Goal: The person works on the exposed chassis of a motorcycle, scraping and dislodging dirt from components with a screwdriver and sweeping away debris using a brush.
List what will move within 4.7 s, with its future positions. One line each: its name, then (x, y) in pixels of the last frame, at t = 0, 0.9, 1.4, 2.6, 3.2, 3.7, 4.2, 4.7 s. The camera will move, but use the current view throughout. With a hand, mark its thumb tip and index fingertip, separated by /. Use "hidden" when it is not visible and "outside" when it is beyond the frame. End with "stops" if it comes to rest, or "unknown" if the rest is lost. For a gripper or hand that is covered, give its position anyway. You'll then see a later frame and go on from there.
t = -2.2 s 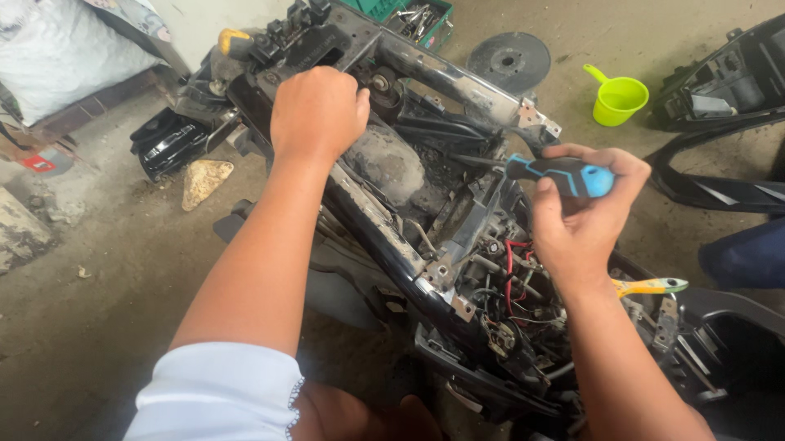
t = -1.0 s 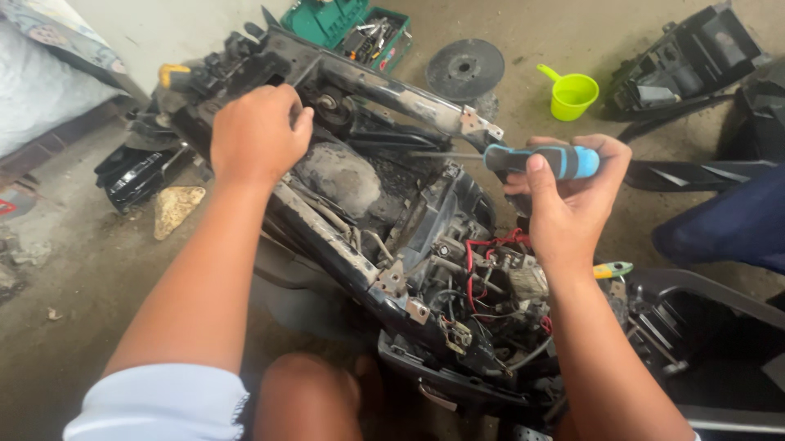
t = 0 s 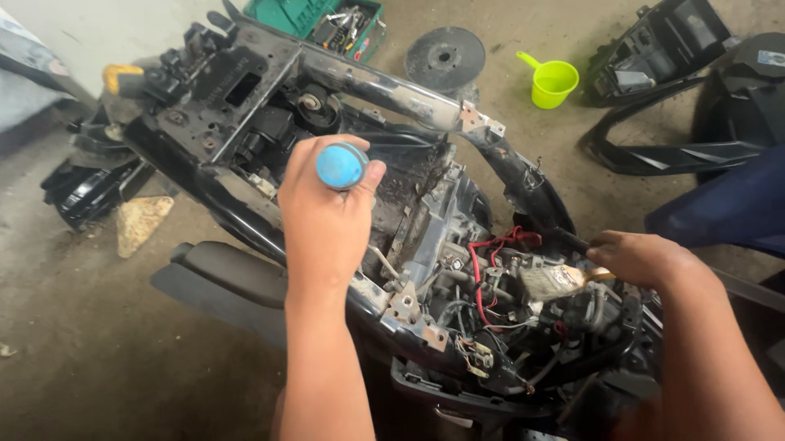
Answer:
blue and black screwdriver: (340, 167) (317, 187) (319, 184) (312, 178) (310, 180) (309, 179) (351, 196) (414, 174)
yellow-handled paintbrush: (586, 276) (461, 143) (394, 127) (386, 130) (413, 153) (441, 147) (499, 116) (533, 136)
left hand: (381, 164)/(361, 145) (354, 190)/(338, 178) (351, 190)/(337, 183) (351, 187)/(337, 177) (346, 189)/(334, 180) (346, 187)/(333, 178) (383, 183)/(368, 161) (418, 174)/(429, 147)
right hand: (598, 260)/(591, 249) (508, 121)/(524, 100) (412, 131)/(421, 115) (394, 126)/(400, 107) (424, 150)/(430, 128) (472, 133)/(473, 119) (549, 116)/(564, 97) (584, 129)/(598, 121)

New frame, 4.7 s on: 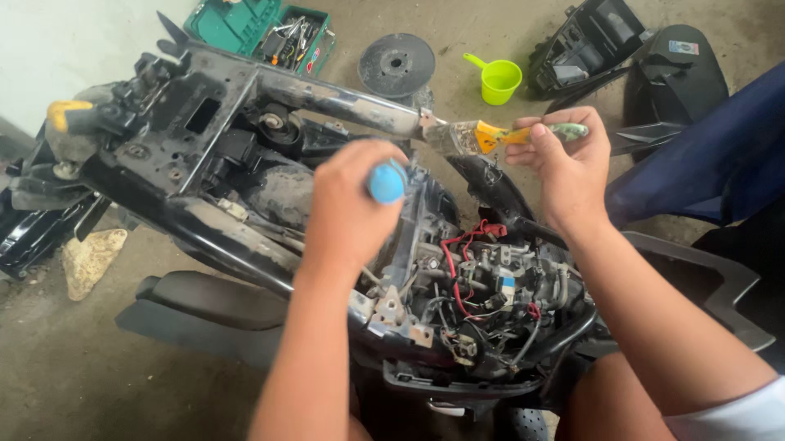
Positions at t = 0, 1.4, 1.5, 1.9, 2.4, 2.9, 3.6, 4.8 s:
blue and black screwdriver: (388, 181) (404, 184) (405, 182) (405, 185) (422, 203) (435, 216) (439, 215) (445, 217)
yellow-handled paintbrush: (493, 136) (495, 161) (498, 159) (497, 162) (515, 158) (499, 89) (405, 95) (423, 39)
left hand: (391, 181)/(399, 154) (393, 160)/(400, 159) (395, 157)/(399, 156) (393, 158)/(400, 156) (400, 192)/(404, 193) (411, 213)/(413, 205) (416, 212)/(418, 204) (420, 212)/(422, 205)
right hand: (537, 126)/(549, 117) (537, 157)/(546, 153) (539, 157)/(548, 153) (537, 162)/(547, 156) (554, 159)/(566, 153) (547, 78)/(567, 61) (414, 62)/(410, 65) (456, 5)/(449, 18)

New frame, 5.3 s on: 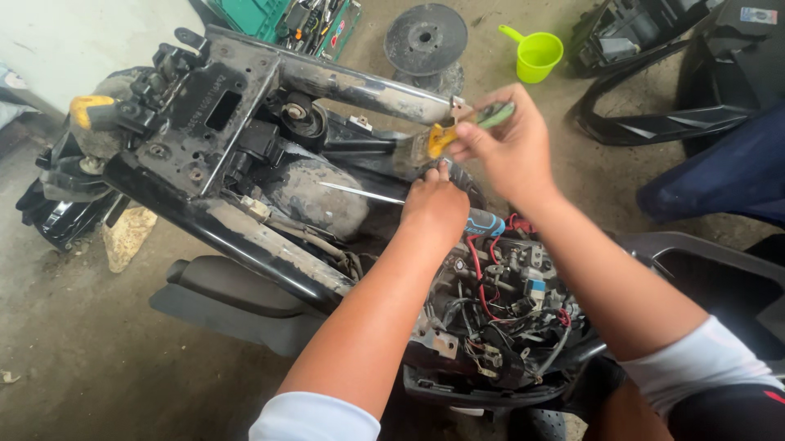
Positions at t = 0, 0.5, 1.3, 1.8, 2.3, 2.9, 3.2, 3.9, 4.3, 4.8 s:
blue and black screwdriver: (473, 220) (473, 216) (476, 219) (477, 220) (473, 219) (470, 215) (469, 213) (437, 162) (419, 138) (427, 133)
yellow-handled paintbrush: (442, 140) (446, 140) (445, 141) (430, 150) (431, 156) (450, 146) (443, 146) (517, 178) (464, 157) (446, 159)
left hand: (449, 212)/(446, 200) (450, 209)/(451, 193) (451, 208)/(450, 196) (450, 211)/(449, 196) (448, 206)/(447, 186) (448, 206)/(449, 195) (443, 209)/(444, 197) (417, 165)/(431, 155) (402, 140)/(413, 126) (405, 129)/(419, 115)
right hand: (459, 126)/(478, 107) (449, 152)/(469, 140) (452, 141)/(475, 132) (436, 144)/(456, 128) (440, 161)/(459, 146) (459, 162)/(479, 150) (455, 154)/(472, 138) (540, 183)/(550, 176) (465, 176)/(469, 165) (463, 164)/(465, 156)

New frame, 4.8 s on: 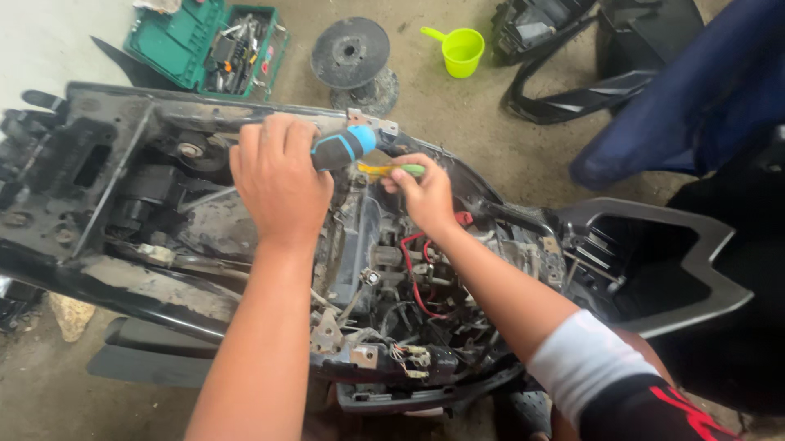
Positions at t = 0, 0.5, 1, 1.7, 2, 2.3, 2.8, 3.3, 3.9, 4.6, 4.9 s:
blue and black screwdriver: (329, 151) (332, 146) (322, 154) (247, 165) (231, 202) (244, 240) (372, 187) (446, 153) (455, 152) (437, 156) (418, 174)
yellow-handled paintbrush: (372, 169) (406, 165) (429, 181) (461, 202) (464, 242) (474, 259) (470, 270) stops
left hand: (308, 150)/(312, 135) (311, 150)/(315, 123) (322, 131)/(301, 113) (293, 130)/(244, 128) (303, 162)/(254, 156) (306, 195)/(262, 191) (354, 191)/(347, 142) (320, 156)/(309, 152) (326, 166)/(326, 163) (330, 168)/(324, 169) (335, 171)/(319, 167)
right hand: (393, 171)/(393, 162) (428, 168)/(429, 160) (456, 184)/(453, 177) (504, 175)/(503, 165) (502, 225)/(498, 218) (500, 264)/(499, 251) (413, 246)/(426, 180) (467, 149)/(486, 130) (479, 140)/(495, 126) (439, 161)/(469, 133) (416, 182)/(446, 151)

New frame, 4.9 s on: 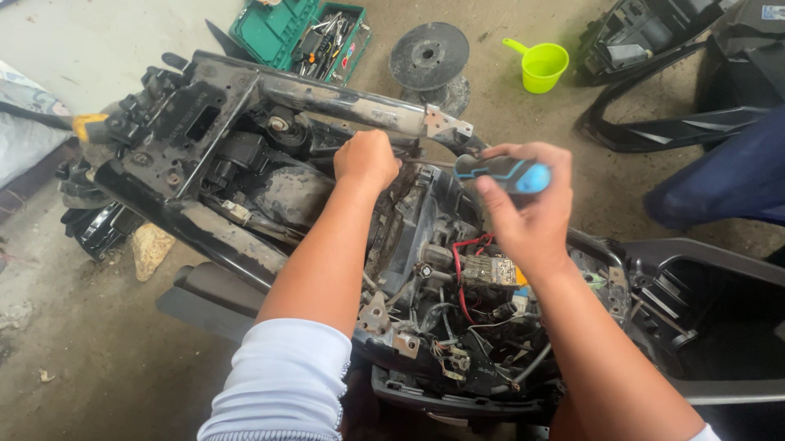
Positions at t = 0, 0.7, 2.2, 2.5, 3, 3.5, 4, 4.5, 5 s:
blue and black screwdriver: (485, 172) (555, 162) (573, 151) (567, 153) (568, 155) (566, 157) (574, 151) (478, 183) (472, 157)
left hand: (398, 163)/(383, 157) (413, 161)/(410, 134) (428, 132)/(436, 97) (431, 139)/(447, 96) (425, 128)/(422, 82) (437, 147)/(443, 108) (406, 104)/(389, 88) (278, 183)/(265, 160) (274, 172)/(264, 168)
right hand: (481, 180)/(517, 152) (588, 158)/(628, 152) (608, 151)/(636, 156) (608, 150)/(617, 161) (617, 152)/(615, 166) (611, 153)/(612, 165) (621, 151)/(624, 157) (503, 177)/(527, 159) (486, 158)/(527, 122)

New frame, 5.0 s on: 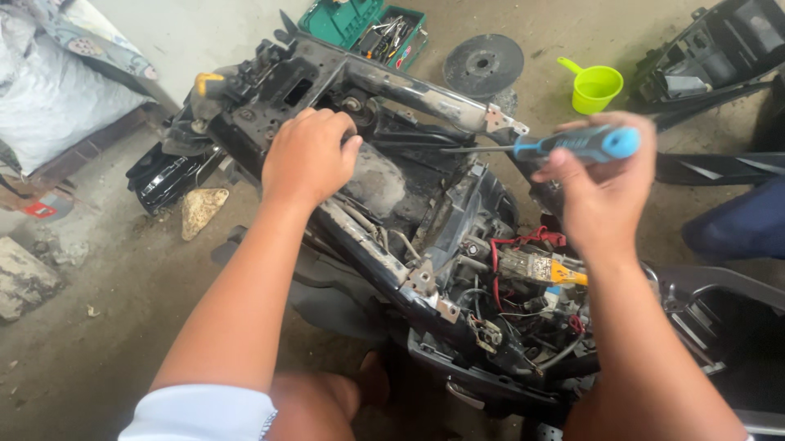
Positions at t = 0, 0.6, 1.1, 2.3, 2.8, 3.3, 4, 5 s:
blue and black screwdriver: (546, 147) (553, 142) (540, 150) (533, 158) (520, 167) (506, 187) (486, 233) (492, 230)
right hand: (560, 149)/(603, 121) (552, 138)/(612, 110) (535, 144)/(589, 124) (536, 144)/(588, 129) (505, 164)/(566, 132) (472, 183)/(529, 163) (467, 239)/(509, 204) (470, 232)/(513, 210)

